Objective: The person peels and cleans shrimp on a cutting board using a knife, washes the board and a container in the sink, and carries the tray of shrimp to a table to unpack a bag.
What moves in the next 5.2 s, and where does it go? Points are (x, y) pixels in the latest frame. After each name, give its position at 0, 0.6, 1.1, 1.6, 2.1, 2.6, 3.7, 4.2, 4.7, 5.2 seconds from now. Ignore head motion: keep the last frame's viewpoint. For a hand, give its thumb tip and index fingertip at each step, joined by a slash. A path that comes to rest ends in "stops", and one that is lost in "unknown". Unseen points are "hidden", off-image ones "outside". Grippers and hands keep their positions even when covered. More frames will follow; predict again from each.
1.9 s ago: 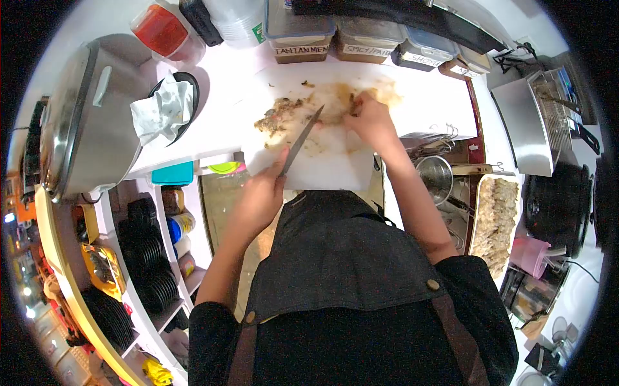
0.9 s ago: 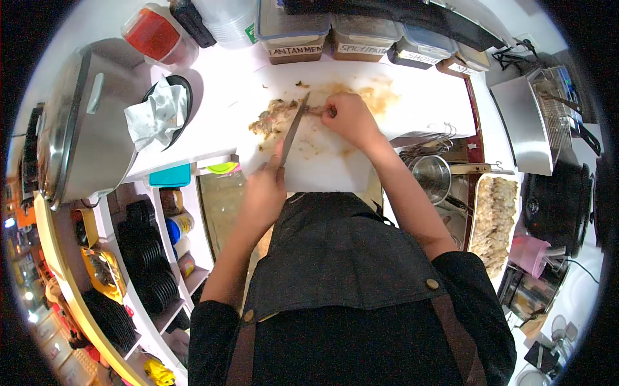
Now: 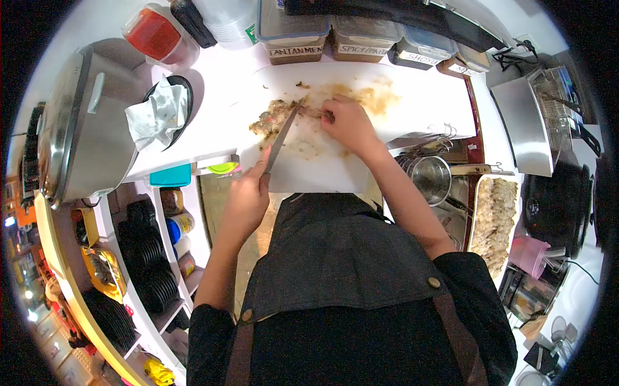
kitchen knife: (279, 143) (264, 137) (301, 95) stops
raw shrimp: (315, 114) (318, 114) (332, 114) (346, 112) (346, 111) (346, 115) (325, 113) (319, 114) (332, 115) (333, 115)
left hand: (269, 177)/(271, 143) (255, 175)/(257, 143) (296, 121)/(311, 102) (337, 113)/(338, 110) (338, 111)/(338, 109) (335, 114)/(336, 110) (312, 118)/(313, 114) (306, 117)/(306, 112) stops
right hand: (326, 118)/(329, 115) (328, 118)/(331, 114) (349, 122)/(345, 113) (351, 115)/(351, 109) (349, 118)/(349, 113) (348, 117)/(349, 113) (323, 118)/(323, 114) (321, 120)/(319, 115) (311, 118)/(310, 113) (353, 120)/(354, 116)

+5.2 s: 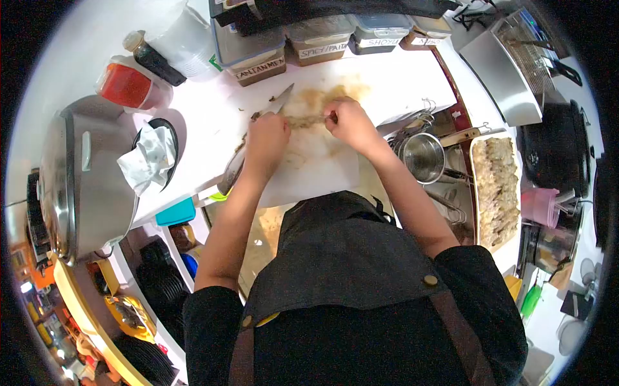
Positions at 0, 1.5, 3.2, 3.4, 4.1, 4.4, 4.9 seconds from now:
kitchen knife: (271, 108) (271, 108) hidden hidden (509, 340) (524, 328) (509, 328)
raw shrimp: (309, 121) (518, 221) hidden hidden hidden hidden hidden
white cutting board: (308, 148) (308, 148) hidden (394, 352) (486, 368) (498, 341) (500, 328)
left hand: (283, 126)/(282, 125) (522, 220)/(522, 221) unknown
right hand: (330, 119)/(330, 116) (517, 229)/(520, 230) unknown

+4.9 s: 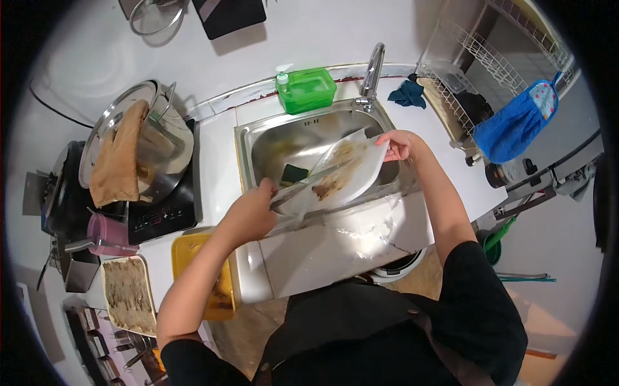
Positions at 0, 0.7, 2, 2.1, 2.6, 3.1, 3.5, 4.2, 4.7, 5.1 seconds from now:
kitchen knife: (300, 187) (320, 158) hidden hidden hidden hidden hidden hidden (289, 156) (289, 156)
white cutting board: (339, 174) (329, 187) stops
yellow plastic container: (205, 276) (205, 276) (205, 270) (210, 255) (341, 158) (332, 155) stops
dark teal cloth: (408, 93) (408, 93) (408, 93) (408, 93) (408, 93) (404, 94) (381, 101) (297, 148) (251, 206) (256, 116)
left hand: (265, 209)/(271, 191) (305, 170)/(301, 160) (185, 288)/(180, 283) (187, 277)/(185, 271) (332, 148)/(324, 142) (357, 136)/(355, 134) (366, 132)/(367, 132) (293, 122)/(288, 127) (260, 223)/(254, 202) (256, 117)/(259, 107)
right hand: (377, 144)/(375, 147) (350, 108)/(352, 115) (330, 117)/(328, 125) (333, 106)/(327, 113) (351, 98)/(341, 109) (404, 86)/(420, 92) (386, 114)/(380, 100) (329, 112)/(331, 124) (327, 113)/(331, 123) (339, 99)/(337, 107)

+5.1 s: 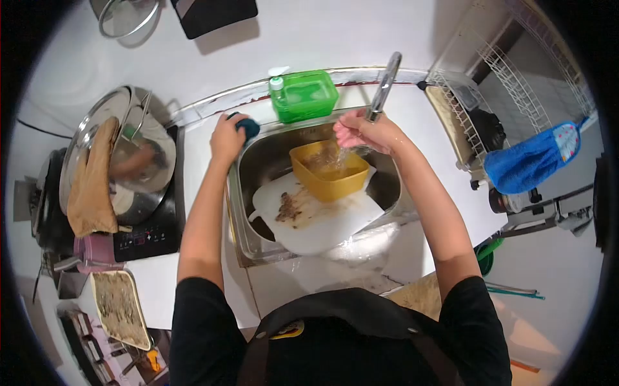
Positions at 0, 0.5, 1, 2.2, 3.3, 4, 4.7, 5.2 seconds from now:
dark teal cloth: (245, 127) (376, 137) (348, 127) (318, 150) (344, 128) (346, 145) (334, 142) (211, 137)
left hand: (245, 129)/(248, 116) (386, 119)/(382, 112) (367, 155)/(364, 144) (358, 123)/(356, 124) (344, 118)/(345, 114) (367, 155)/(358, 157) (335, 149)/(327, 147) (264, 131)/(253, 107)
right hand: (341, 117)/(338, 126) (384, 117)/(366, 119) (338, 107)/(331, 100) (334, 198)/(321, 183) (365, 118)/(355, 115) (330, 136)/(326, 134) (319, 109)/(319, 120) (352, 118)/(347, 124)

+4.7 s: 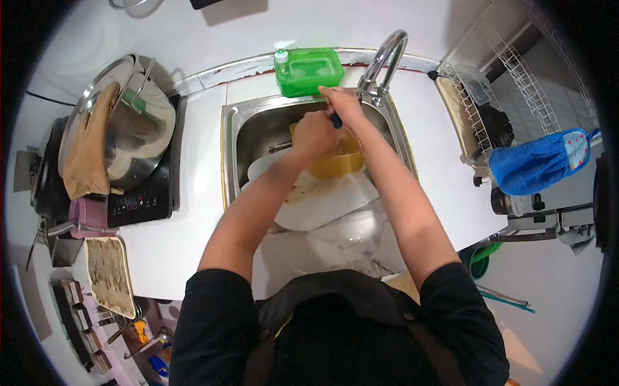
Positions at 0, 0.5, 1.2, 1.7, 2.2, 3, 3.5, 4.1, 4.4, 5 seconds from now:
dark teal cloth: (336, 119) (212, 107) (212, 107) (212, 107) (212, 107) (212, 107) hidden hidden hidden hidden
cream tray of shrimp: (110, 275) (110, 275) (110, 275) (110, 275) (110, 275) (110, 275) (109, 284) (159, 346) outside (478, 379)
left hand: (334, 125)/(327, 123) (264, 102)/(255, 77) (343, 136)/(338, 124) unknown
right hand: (322, 83)/(321, 96) (356, 96)/(350, 102) (357, 104)/(357, 96) unknown

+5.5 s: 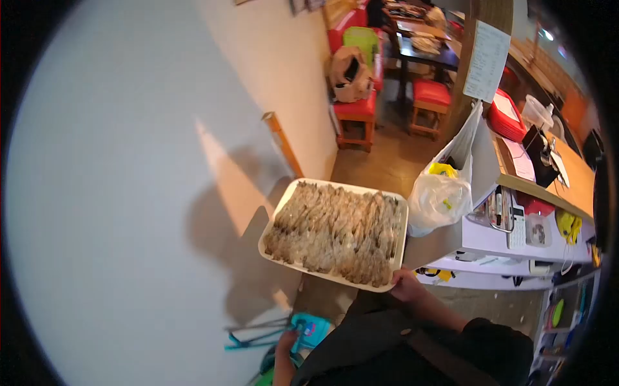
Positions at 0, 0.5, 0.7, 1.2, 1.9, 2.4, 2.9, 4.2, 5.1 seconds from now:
cream tray of shrimp: (335, 234) (345, 177) (343, 181) (384, 127) (360, 89) (361, 101) (361, 103) (350, 72) (350, 72)
clear plastic bag with food packet: (426, 43) (426, 43) (426, 43) (426, 43) (426, 43) (337, 65) (325, 62) (317, 39) (313, 42)
brown printed paper bag: hidden (326, 35) (326, 35) (326, 35) (326, 35) (326, 35) (326, 35) (325, 34) (308, 17)
left hand: (299, 334)/(301, 333) (293, 267)/(297, 268) (276, 265)/(279, 265) (293, 164)/(297, 164) (307, 71)/(309, 69) (341, 55)/(335, 51) (324, 58)/(325, 59) (325, 39)/(324, 44) (303, 27)/(307, 22)
right hand: (396, 284)/(386, 273) (382, 222)/(379, 217) (382, 225)/(378, 218) (387, 151)/(386, 148) (365, 93)/(361, 92) (355, 103)/(357, 106) (360, 105)/(359, 108) (321, 38)/(324, 40) (318, 41)/(322, 41)

